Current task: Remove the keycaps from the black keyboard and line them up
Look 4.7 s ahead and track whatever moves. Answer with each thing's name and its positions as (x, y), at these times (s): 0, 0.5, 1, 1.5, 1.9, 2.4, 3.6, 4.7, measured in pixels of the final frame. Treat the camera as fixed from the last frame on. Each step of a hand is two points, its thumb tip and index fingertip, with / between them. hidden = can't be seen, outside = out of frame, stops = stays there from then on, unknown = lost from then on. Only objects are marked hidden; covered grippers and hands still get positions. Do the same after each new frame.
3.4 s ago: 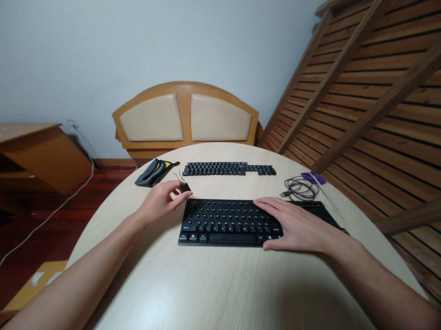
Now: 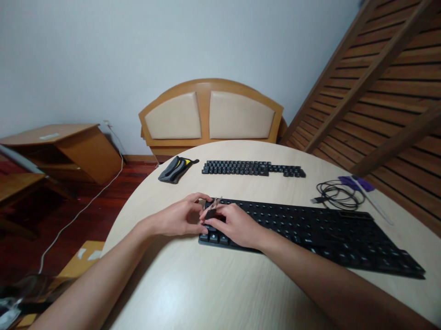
black wire keycap puller: (212, 212) (211, 208) (212, 204) (215, 199) (229, 190) (226, 192) (223, 194) (223, 194)
wide black keycap: hidden hidden hidden hidden (208, 206) (208, 178) (206, 176) (205, 174)
left hand: (206, 232)/(206, 226) (210, 231)/(211, 229) (211, 229)/(213, 227) (211, 227)/(209, 226) (204, 205)/(200, 206) (207, 176)/(204, 176) (204, 177)/(203, 174) (204, 176)/(203, 172)
right hand: (206, 220)/(197, 223) (204, 217)/(201, 217) (201, 211)/(200, 212) (204, 206)/(207, 208) (217, 192)/(220, 192) (215, 196)/(218, 196) (213, 200)/(215, 198) (213, 201)/(214, 199)

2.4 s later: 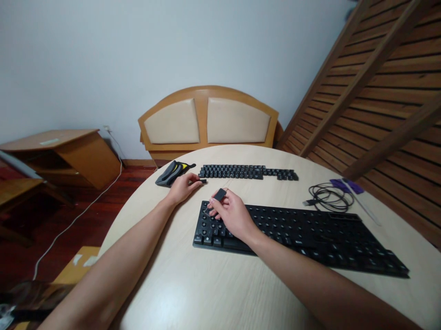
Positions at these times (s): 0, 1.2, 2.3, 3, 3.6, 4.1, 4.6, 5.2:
black wire keycap puller: (220, 195) (217, 197) (216, 197) (218, 197) (224, 203) stops
left hand: (202, 180)/(200, 180) (200, 181)/(199, 178) (199, 180)/(198, 176) (217, 217)/(217, 209) (214, 219)/(220, 207) (207, 228)/(210, 222) (212, 235)/(214, 223) (213, 235)/(212, 224)
right hand: (209, 199)/(212, 199) (207, 203)/(209, 201) (207, 204)/(208, 202) (207, 205)/(211, 204) (215, 210)/(217, 209) (215, 215)/(214, 214) (214, 213)/(212, 218) (215, 210)/(212, 219)

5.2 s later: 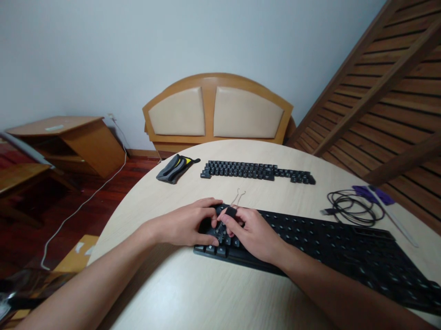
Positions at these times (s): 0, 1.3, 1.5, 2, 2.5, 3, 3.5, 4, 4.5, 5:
black wire keycap puller: (231, 212) (231, 213) (230, 215) (231, 213) (229, 215) (229, 215) (228, 215) (226, 216) (227, 218) (224, 220)
right hand: (221, 216)/(217, 225) (222, 217)/(215, 226) (220, 219)/(215, 228) (222, 217)/(215, 226) (219, 221)/(212, 226) (220, 219)/(212, 224) (219, 221)/(212, 226) (217, 223)/(212, 224) stops

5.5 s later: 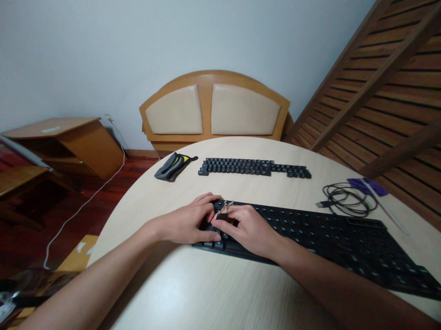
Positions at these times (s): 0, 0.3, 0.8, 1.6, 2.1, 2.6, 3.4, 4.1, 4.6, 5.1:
black wire keycap puller: (222, 216) (224, 215) (225, 213) (231, 203) (242, 193) (238, 194) stops
small black keycap: hidden hidden hidden hidden (211, 222) (211, 177) hidden hidden hidden hidden
left hand: (218, 241)/(217, 225) (220, 241)/(218, 221) (221, 240)/(220, 218) (221, 243)/(225, 217) (216, 233)/(212, 228) (213, 179)/(211, 176) (214, 176)/(213, 173) (211, 175)/(212, 172) (211, 175)/(212, 171) (210, 179)/(212, 176)
right hand: (213, 221)/(208, 225) (215, 219)/(214, 227) (215, 223)/(213, 224) (218, 208)/(219, 208) (228, 195)/(230, 194) (226, 196)/(228, 196) stops

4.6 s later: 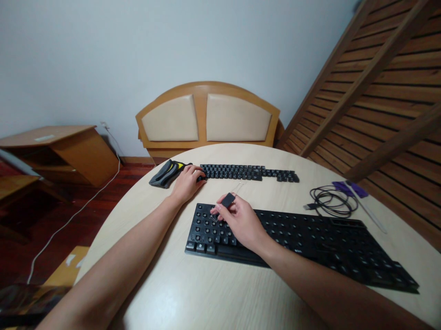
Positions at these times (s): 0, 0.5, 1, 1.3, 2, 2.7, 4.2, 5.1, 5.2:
black wire keycap puller: (227, 201) (229, 199) (228, 197) (233, 199) (232, 201) (225, 211) (220, 216) stops
left hand: (205, 181)/(206, 177) (203, 185)/(205, 182) (217, 236)/(219, 233) (220, 246)/(220, 241) (214, 247)/(216, 233) (213, 244)/(215, 222) (215, 238)/(213, 225) (214, 232)/(217, 203) (214, 231)/(216, 203)
right hand: (215, 204)/(217, 204) (216, 201)/(218, 203) (215, 205)/(216, 203) (224, 209)/(222, 208) (223, 211)/(223, 212) (213, 216)/(211, 218) (210, 222)/(210, 226) stops

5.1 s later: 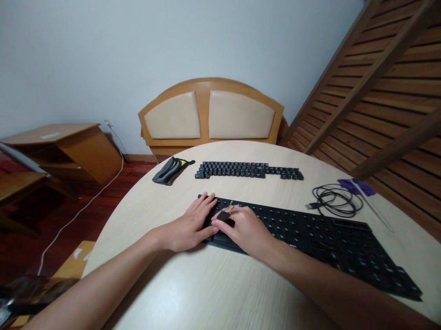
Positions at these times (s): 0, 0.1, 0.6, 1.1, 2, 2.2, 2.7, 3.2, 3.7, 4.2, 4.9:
black wire keycap puller: (223, 216) (223, 216) (223, 215) (225, 211) (224, 213) (224, 214) (224, 214) (227, 210) (234, 201) stops
small black keycap: hidden hidden hidden hidden hidden hidden hidden hidden hidden (208, 205) (211, 173)
right hand: (213, 220)/(211, 225) (213, 220)/(212, 225) (215, 217)/(215, 228) (215, 215)/(216, 226) (215, 216)/(218, 228) (215, 217)/(218, 228) (215, 217)/(221, 231) (216, 213)/(216, 223) (222, 204)/(219, 212) stops

